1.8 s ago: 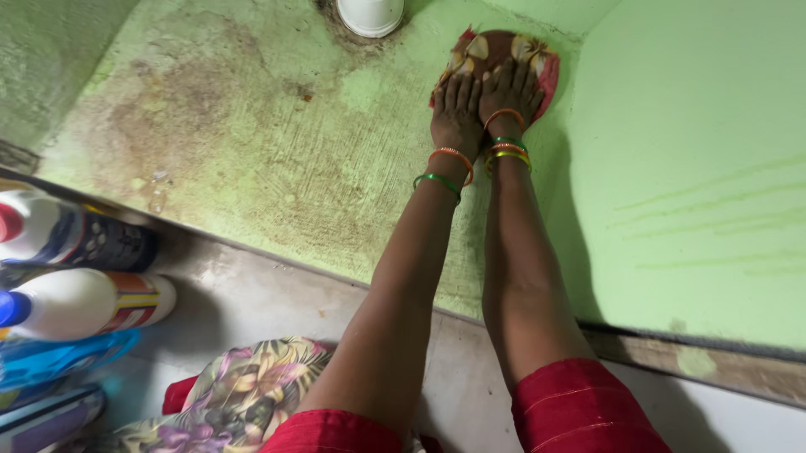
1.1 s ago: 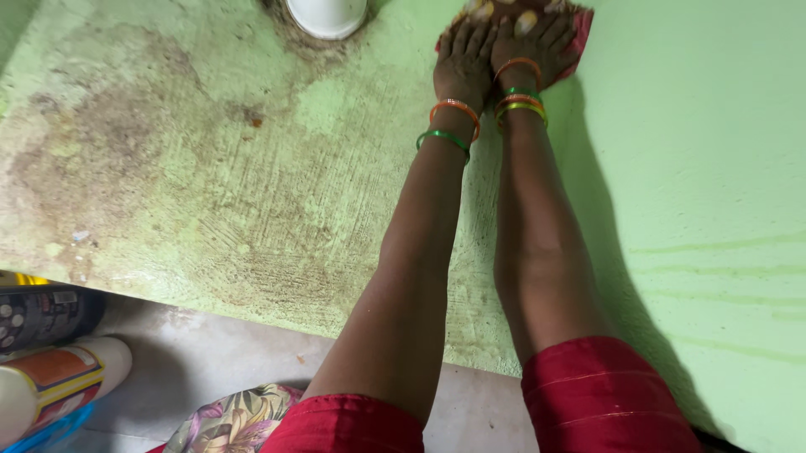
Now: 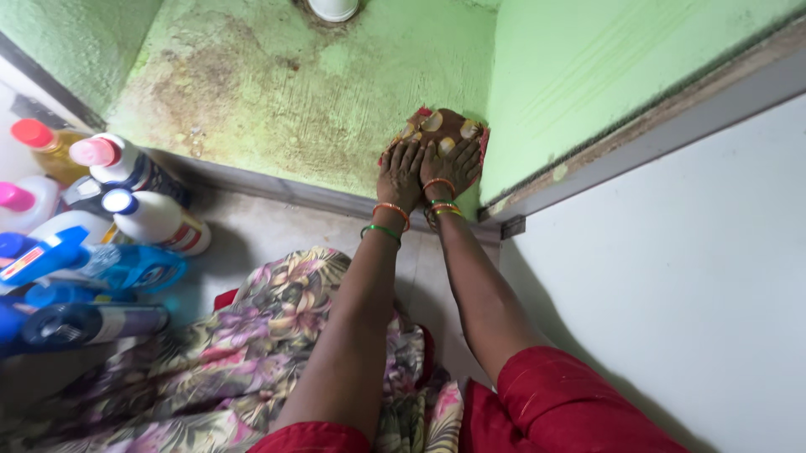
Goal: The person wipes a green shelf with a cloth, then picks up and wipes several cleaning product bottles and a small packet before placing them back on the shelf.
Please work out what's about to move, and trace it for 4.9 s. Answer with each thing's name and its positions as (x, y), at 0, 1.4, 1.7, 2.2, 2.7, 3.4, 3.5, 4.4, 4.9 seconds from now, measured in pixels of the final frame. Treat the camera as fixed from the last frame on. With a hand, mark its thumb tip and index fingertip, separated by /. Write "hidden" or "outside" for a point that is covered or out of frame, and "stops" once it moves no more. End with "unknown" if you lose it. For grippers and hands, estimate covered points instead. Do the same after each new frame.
red-brown floral cloth: (437, 141) (275, 108) (256, 92) (227, 62) (221, 36) outside outside (333, 93) (386, 39)
left hand: (418, 170)/(423, 143) (281, 133)/(261, 113) (261, 113)/(237, 94) (232, 88)/(206, 65) (223, 58)/(201, 38) (207, 8)/outside (206, 12)/outside (332, 115)/(316, 91) (382, 54)/(370, 34)
right hand: (430, 143)/(472, 137) (291, 124)/(297, 94) (269, 111)/(272, 81) (233, 84)/(234, 58) (230, 57)/(231, 28) (217, 9)/outside (219, 11)/outside (340, 116)/(350, 90) (389, 59)/(399, 38)

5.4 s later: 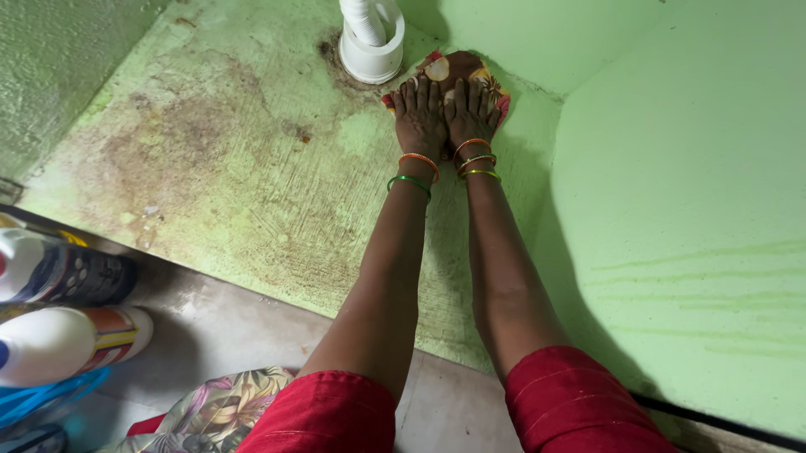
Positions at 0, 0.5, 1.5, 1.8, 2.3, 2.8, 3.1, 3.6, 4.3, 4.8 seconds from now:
red-brown floral cloth: (450, 83) (487, 133) (407, 325) (304, 295) (120, 214) (79, 150) (76, 126) (87, 59) (163, 69) (317, 150)
left hand: (444, 105)/(431, 81) (473, 144)/(475, 118) (395, 362)/(385, 321) (297, 340)/(274, 299) (139, 250)/(89, 221) (99, 192)/(51, 168) (94, 155)/(53, 134) (89, 95)/(67, 57) (160, 97)/(136, 69) (322, 186)/(304, 154)
right hand: (449, 103)/(463, 81) (476, 144)/(508, 131) (405, 332)/(442, 316) (314, 312)/(336, 276) (135, 249)/(133, 203) (100, 187)/(90, 145) (105, 157)/(92, 115) (103, 99)/(87, 40) (185, 90)/(192, 52) (331, 168)/(342, 133)

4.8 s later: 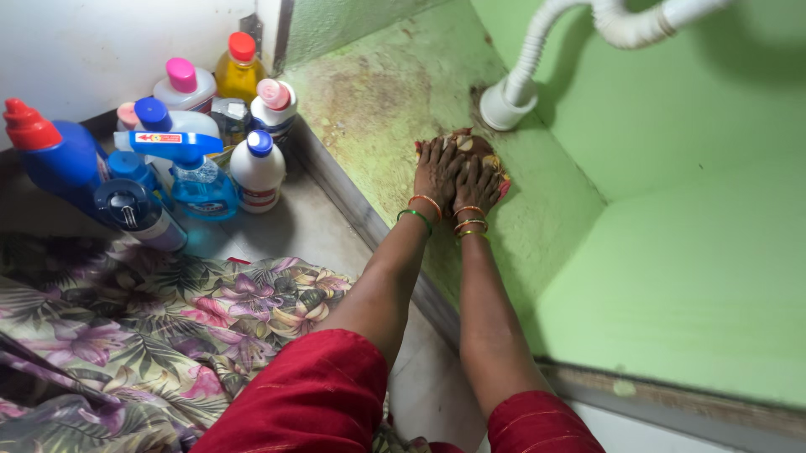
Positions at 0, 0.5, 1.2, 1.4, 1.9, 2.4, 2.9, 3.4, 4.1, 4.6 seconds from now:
red-brown floral cloth: (465, 155) (482, 254) (448, 279) (438, 256) (424, 254) (408, 241) (393, 256) (289, 300) (302, 258) (143, 243)
lavender aerosol can with dark blue cap: (145, 219) (145, 219) (145, 219) (145, 219) (145, 219) (145, 219) (145, 219) (145, 219) (145, 219) (141, 188)
left hand: (462, 174)/(460, 152) (471, 275)/(479, 251) (426, 306)/(446, 276) (416, 277)/(431, 249) (404, 285)/(419, 250) (382, 254)/(404, 239) (362, 268)/(381, 256) (256, 291)/(269, 278) (178, 285)/(187, 286) (61, 286)/outside
right hand: (461, 169)/(477, 155) (474, 267)/(494, 252) (437, 299)/(454, 278) (419, 276)/(444, 258) (410, 270)/(436, 252) (402, 271)/(413, 243) (382, 275)/(387, 254) (293, 311)/(297, 293) (312, 252)/(322, 257) (167, 261)/(170, 231)

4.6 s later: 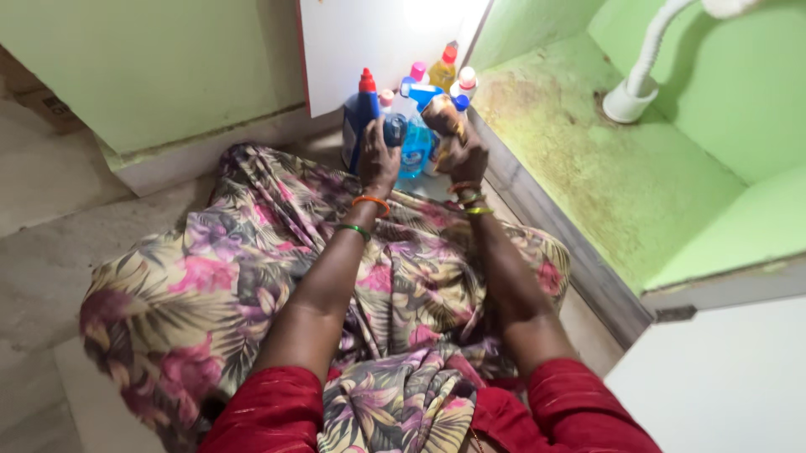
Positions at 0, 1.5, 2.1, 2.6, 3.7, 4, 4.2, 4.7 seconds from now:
red-brown floral cloth: (445, 123) (412, 174) (408, 170) (412, 156) (413, 164) (414, 158) (407, 172) (397, 164)
lavender aerosol can with dark blue cap: (393, 136) (399, 156) (383, 158) (388, 161) (394, 163) (394, 160) (387, 163) (372, 156)
left hand: (398, 147)/(381, 115) (419, 147)/(396, 129) (388, 142)/(385, 124) (393, 145)/(384, 123) (381, 145)/(388, 136) (412, 148)/(398, 134) (401, 149)/(387, 135) (391, 138)/(365, 128)
right hand: (454, 134)/(460, 116) (418, 157)/(412, 148) (413, 166)/(412, 149) (418, 156)/(412, 137) (416, 161)/(410, 162) (419, 159)/(412, 151) (408, 166)/(403, 162) (394, 183)/(399, 154)

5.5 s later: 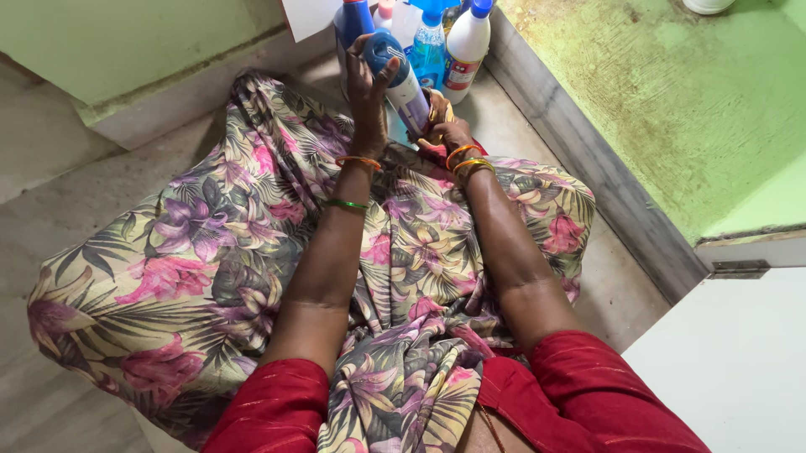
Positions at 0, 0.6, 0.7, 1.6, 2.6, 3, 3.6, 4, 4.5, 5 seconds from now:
red-brown floral cloth: (436, 117) (421, 115) (421, 102) (417, 128) (419, 125) (460, 131) stops
lavender aerosol can with dark blue cap: (402, 86) (396, 107) (392, 106) (404, 126) (394, 106) (504, 61) outside outside outside outside
left hand: (393, 63)/(374, 39) (384, 86)/(391, 71) (383, 93)/(393, 75) (375, 98)/(380, 74) (423, 108)/(379, 83) (485, 92)/(449, 56) (624, 71)/(648, 28) (614, 78)/(625, 42) (632, 27)/(653, 1) outside
right hand: (432, 131)/(429, 115) (413, 127)/(411, 93) (414, 123)/(413, 79) (407, 155)/(409, 111) (413, 141)/(426, 97) (457, 99)/(483, 72) (631, 73)/(672, 48) (624, 78)/(651, 57) (649, 38)/(672, 21) (666, 11)/outside

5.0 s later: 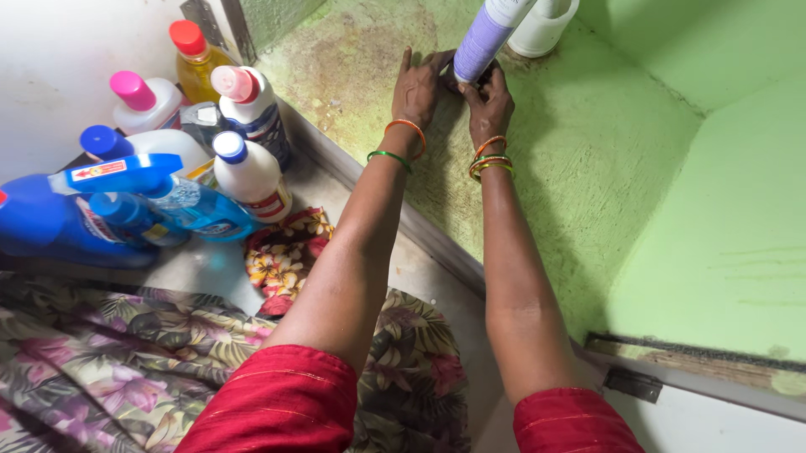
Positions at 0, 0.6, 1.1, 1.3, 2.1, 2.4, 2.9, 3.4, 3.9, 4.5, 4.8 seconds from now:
red-brown floral cloth: (287, 258) (287, 258) (287, 258) (287, 258) (287, 258) (287, 258) (287, 258) (246, 294) (247, 272) (119, 231) (194, 204)
lavender aerosol can with dark blue cap: (496, 23) (490, 15) (492, 18) (495, 17) (433, 64) stops
blue trigger spray bottle: (191, 205) (191, 205) (191, 205) (191, 205) (191, 205) (191, 205) (191, 205) (191, 205) (187, 237) (196, 259) (189, 249)
left hand: (439, 75)/(454, 48) (440, 61)/(454, 15) (445, 67)/(450, 24) (441, 69)/(444, 27) (398, 162)/(379, 126) (385, 197)/(376, 160) (289, 253)/(294, 219) (85, 267)/outside (74, 311)/(52, 296) (79, 304)/(19, 292) (54, 311)/(10, 276)
right hand: (461, 86)/(482, 61) (464, 64)/(495, 42) (465, 61)/(500, 41) (462, 67)/(505, 45) (445, 108)/(471, 87) (402, 142)/(419, 121) (312, 238)/(327, 198) (252, 325)/(237, 303) (231, 285)/(223, 272) (118, 264)/(108, 247) (191, 241)/(182, 229)

